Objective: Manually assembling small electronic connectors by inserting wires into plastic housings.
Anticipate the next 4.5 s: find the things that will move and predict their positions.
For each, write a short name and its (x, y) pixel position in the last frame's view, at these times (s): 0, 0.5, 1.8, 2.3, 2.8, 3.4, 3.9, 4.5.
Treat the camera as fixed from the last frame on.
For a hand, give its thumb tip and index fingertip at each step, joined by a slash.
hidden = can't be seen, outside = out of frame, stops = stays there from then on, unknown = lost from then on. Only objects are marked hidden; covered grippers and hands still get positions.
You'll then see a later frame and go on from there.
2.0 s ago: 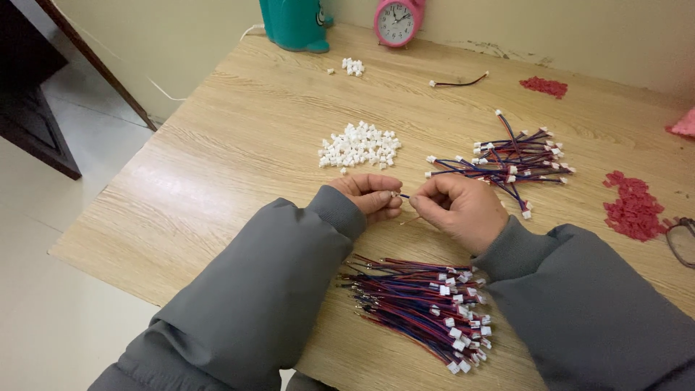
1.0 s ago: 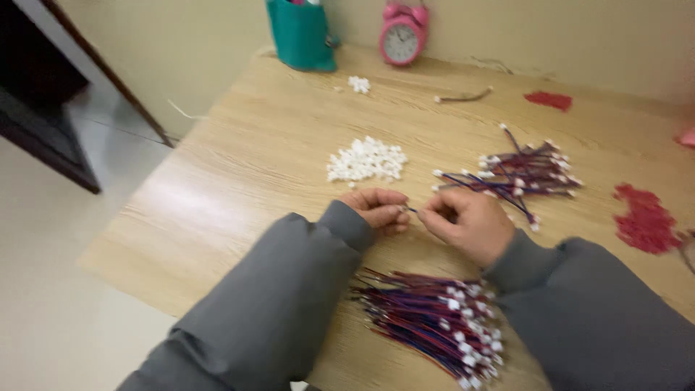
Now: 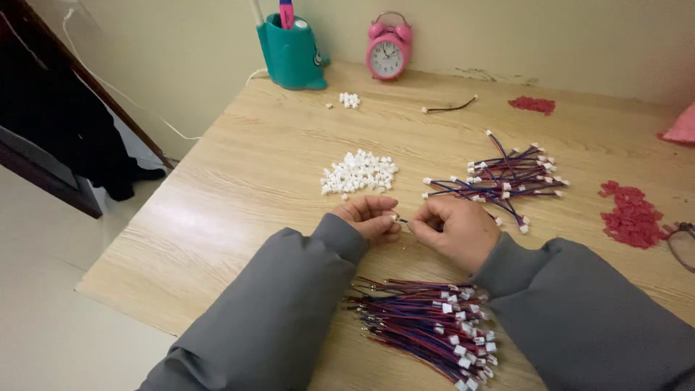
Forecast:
right hand: (412, 227)/(416, 224) (411, 225)/(414, 226) (404, 223)/(400, 223) (410, 218)/(409, 217) stops

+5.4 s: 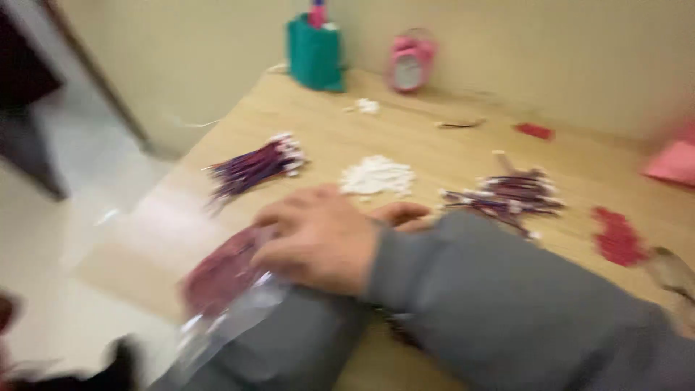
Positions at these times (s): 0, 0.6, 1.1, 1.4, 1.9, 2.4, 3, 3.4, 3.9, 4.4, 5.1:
clear plastic bag of red pieces: (233, 280) (368, 209) (560, 153) outside hidden hidden hidden hidden hidden hidden hidden
red and blue wire pair with white plug: hidden hidden hidden hidden hidden (433, 263) (450, 217) (443, 201) (445, 220) (448, 205) (440, 214)
left hand: (360, 240)/(361, 234) (231, 313)/(235, 297) (218, 308)/(222, 292) (332, 262)/(337, 250) (396, 237)/(401, 227) (415, 220)/(420, 212) (431, 214)/(433, 212) (426, 199)/(427, 186) (442, 221)/(439, 218) (409, 204)/(410, 208) (427, 210)/(424, 208)
right hand: (264, 270)/(254, 267) (381, 164)/(389, 168) (600, 114)/(600, 122) (687, 145)/(693, 152) (464, 253)/(466, 247) (448, 267)/(456, 265) (474, 208)/(463, 204) (470, 215)/(467, 200) (454, 225)/(448, 203) (494, 206)/(488, 193) (450, 217)/(448, 219)

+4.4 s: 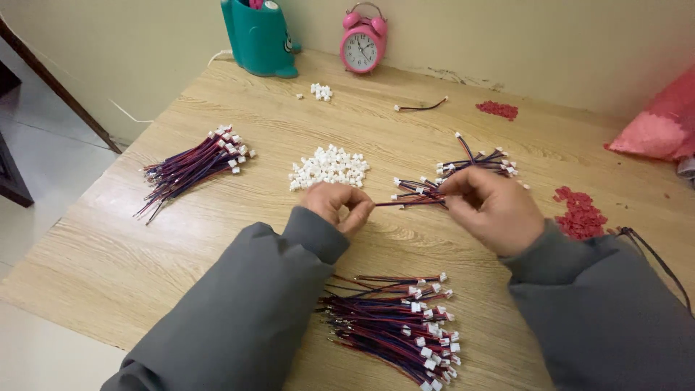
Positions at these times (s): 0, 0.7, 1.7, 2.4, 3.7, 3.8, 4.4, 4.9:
red and blue wire pair with white plug: (404, 203) (396, 213) (409, 214) (406, 216) (397, 222) stops
left hand: (365, 203)/(366, 207) (382, 209)/(380, 206) (340, 184)/(342, 174) (323, 194)/(317, 191) (376, 221)/(381, 209) stops
right hand: (451, 201)/(444, 187) (405, 217)/(404, 218) (410, 213)/(409, 213) (408, 216)/(407, 217) (404, 223)/(401, 224) stops

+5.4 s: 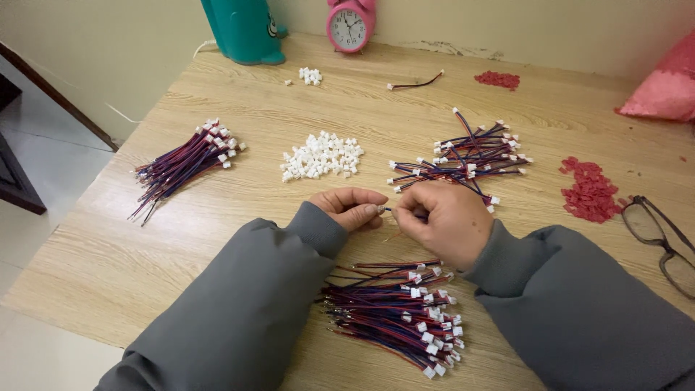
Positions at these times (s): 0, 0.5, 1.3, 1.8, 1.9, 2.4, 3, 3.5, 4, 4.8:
red and blue wire pair with white plug: (392, 211) (391, 213) (389, 202) (392, 205) (392, 206) (391, 205) (430, 182) (450, 194) hidden hidden
small white connector housing: (379, 210) (382, 212) (376, 201) (378, 204) (379, 204) (378, 204) (411, 190) (416, 202) hidden hidden
red and blue wire pair with white plug: (397, 264) (397, 264) (397, 264) (397, 264) (397, 264) (397, 264) (397, 264) (397, 252) (401, 226) (388, 212)
left hand: (373, 207)/(378, 199) (377, 209)/(381, 201) (373, 198)/(379, 192) (375, 201)/(382, 195) (375, 202)/(382, 196) (374, 202)/(382, 196) (370, 194)/(370, 174) (377, 201)/(380, 186) (409, 237)/(405, 210) (374, 210)/(377, 208)
right hand: (397, 212)/(400, 214) (394, 214)/(399, 217) (388, 216)/(389, 215) (394, 204)/(399, 208) (396, 203)/(400, 210) (394, 202)/(400, 211) (421, 188)/(421, 183) (431, 258)/(433, 246) (417, 231)/(414, 223) (397, 213)/(395, 204)

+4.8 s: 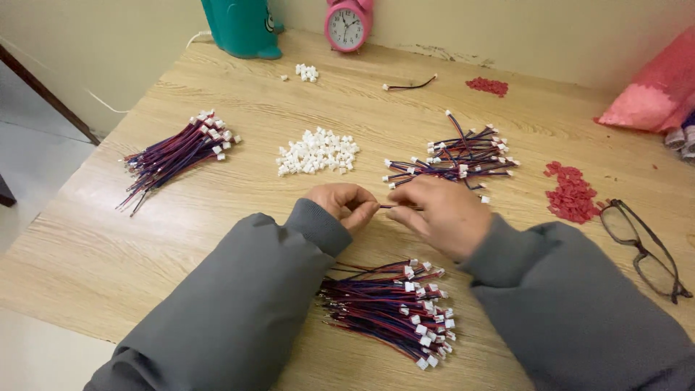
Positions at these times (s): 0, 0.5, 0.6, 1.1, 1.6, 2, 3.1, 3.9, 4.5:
red and blue wire pair with white plug: (386, 206) (381, 194) (380, 193) (380, 187) (380, 189) (382, 187) (386, 198) stops
left hand: (370, 206)/(371, 204) (368, 191)/(370, 190) (367, 189)/(371, 188) (365, 185)/(371, 184) (370, 185)/(372, 181) (338, 164)/(336, 148) (348, 188)/(339, 183) (361, 190)/(367, 182) (363, 192)/(369, 186)
right hand: (393, 209)/(391, 200) (390, 198)/(387, 197) (390, 195)/(388, 195) (391, 188)/(387, 190) (386, 192)/(382, 187) (391, 193)/(388, 194) (390, 200)/(386, 200) stops

